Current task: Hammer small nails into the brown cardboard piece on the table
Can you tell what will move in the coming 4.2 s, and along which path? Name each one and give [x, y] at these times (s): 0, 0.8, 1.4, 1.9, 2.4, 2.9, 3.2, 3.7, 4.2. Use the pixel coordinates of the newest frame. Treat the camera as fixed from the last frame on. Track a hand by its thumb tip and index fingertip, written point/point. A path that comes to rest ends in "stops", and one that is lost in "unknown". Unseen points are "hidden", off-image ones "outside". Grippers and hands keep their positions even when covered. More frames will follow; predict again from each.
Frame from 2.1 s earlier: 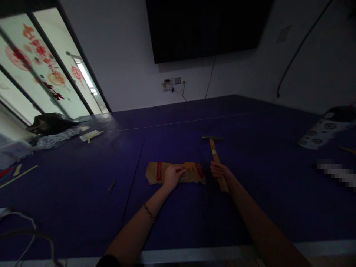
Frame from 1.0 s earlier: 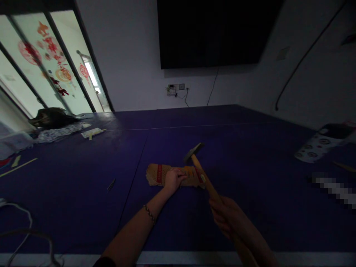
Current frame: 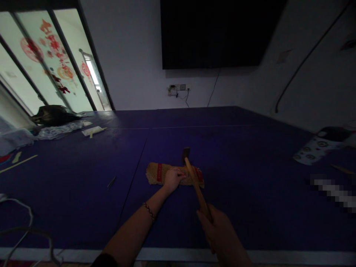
wooden-handled hammer: [199, 194] [212, 192] [215, 193] [208, 195] [206, 196] [214, 192] [215, 193] [216, 194] [212, 194]
left hand: [186, 177]/[186, 178] [189, 179]/[186, 173] [193, 174]/[191, 173] [193, 175]/[192, 173] [193, 175]/[191, 174] [197, 177]/[193, 171] [197, 177]/[194, 170] [196, 173]/[194, 171] [198, 174]/[196, 172]
right hand: [198, 212]/[198, 221] [209, 213]/[211, 223] [214, 214]/[217, 227] [208, 217]/[209, 227] [208, 215]/[209, 228] [211, 211]/[213, 223] [213, 212]/[217, 224] [213, 213]/[217, 225] [211, 215]/[214, 226]

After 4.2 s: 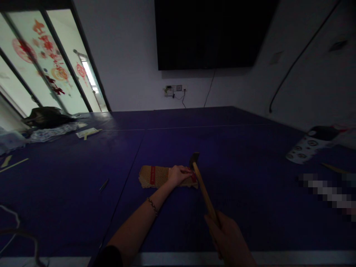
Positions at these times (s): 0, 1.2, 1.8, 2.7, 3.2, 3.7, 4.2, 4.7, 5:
wooden-handled hammer: [205, 195] [213, 159] [216, 167] [217, 168] [216, 169] stops
small nail: hidden hidden hidden hidden [133, 168] [175, 173] [176, 176] [176, 176] [172, 175]
left hand: [192, 174]/[191, 173] [186, 163]/[187, 164] [135, 177]/[135, 175] [104, 191]/[104, 193] [132, 172]/[135, 169] [174, 174]/[174, 174] [175, 177]/[175, 176] [176, 177]/[176, 177] [171, 175]/[171, 175]
right hand: [203, 216]/[207, 228] [213, 169]/[210, 174] [210, 171]/[215, 177] [211, 172]/[218, 177] [210, 172]/[217, 177] stops

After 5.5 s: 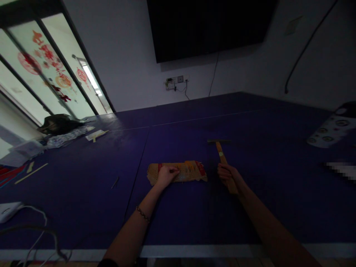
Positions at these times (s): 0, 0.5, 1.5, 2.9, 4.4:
wooden-handled hammer: [224, 162] [224, 161] [200, 187] [220, 158] [224, 160]
left hand: [179, 172]/[180, 173] [179, 172]/[180, 173] [180, 173]/[181, 173] [181, 179]/[179, 166] [117, 183]/[118, 185]
right hand: [217, 165]/[227, 170] [215, 163]/[225, 169] [198, 203]/[205, 209] [216, 165]/[217, 171] [216, 164]/[223, 173]

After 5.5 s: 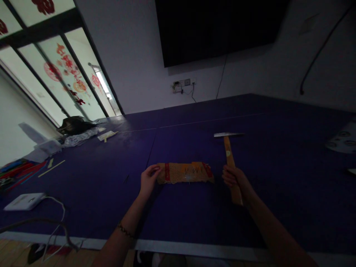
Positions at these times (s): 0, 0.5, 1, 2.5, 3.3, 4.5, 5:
wooden-handled hammer: [231, 163] [229, 164] [227, 165] [193, 191] [189, 192] [204, 184] [196, 190]
small nail: [160, 168] [179, 169] [181, 172] [182, 174] [181, 174] [182, 174] hidden
left hand: [160, 170]/[160, 167] [178, 170]/[178, 169] [180, 173]/[180, 171] [182, 175]/[182, 174] [181, 175]/[182, 174] [181, 175]/[181, 174] [184, 176]/[181, 172]
right hand: [223, 167]/[230, 175] [223, 167]/[229, 174] [221, 168]/[227, 176] [191, 209]/[196, 221] [188, 212]/[192, 224] [199, 204]/[203, 218] [194, 208]/[197, 220]

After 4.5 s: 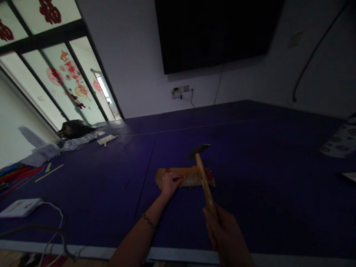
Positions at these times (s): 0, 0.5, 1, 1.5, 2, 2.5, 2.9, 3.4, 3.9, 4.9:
wooden-handled hammer: [206, 188] [197, 195] [197, 196] [221, 151] [223, 159] [225, 160] stops
left hand: [181, 179]/[181, 178] [185, 180]/[182, 177] [185, 179]/[184, 178] [185, 180]/[181, 172] [177, 175]/[172, 167] unknown
right hand: [201, 208]/[206, 223] [196, 213]/[199, 225] [198, 216]/[202, 228] [216, 162]/[218, 167] [216, 159]/[220, 167] unknown

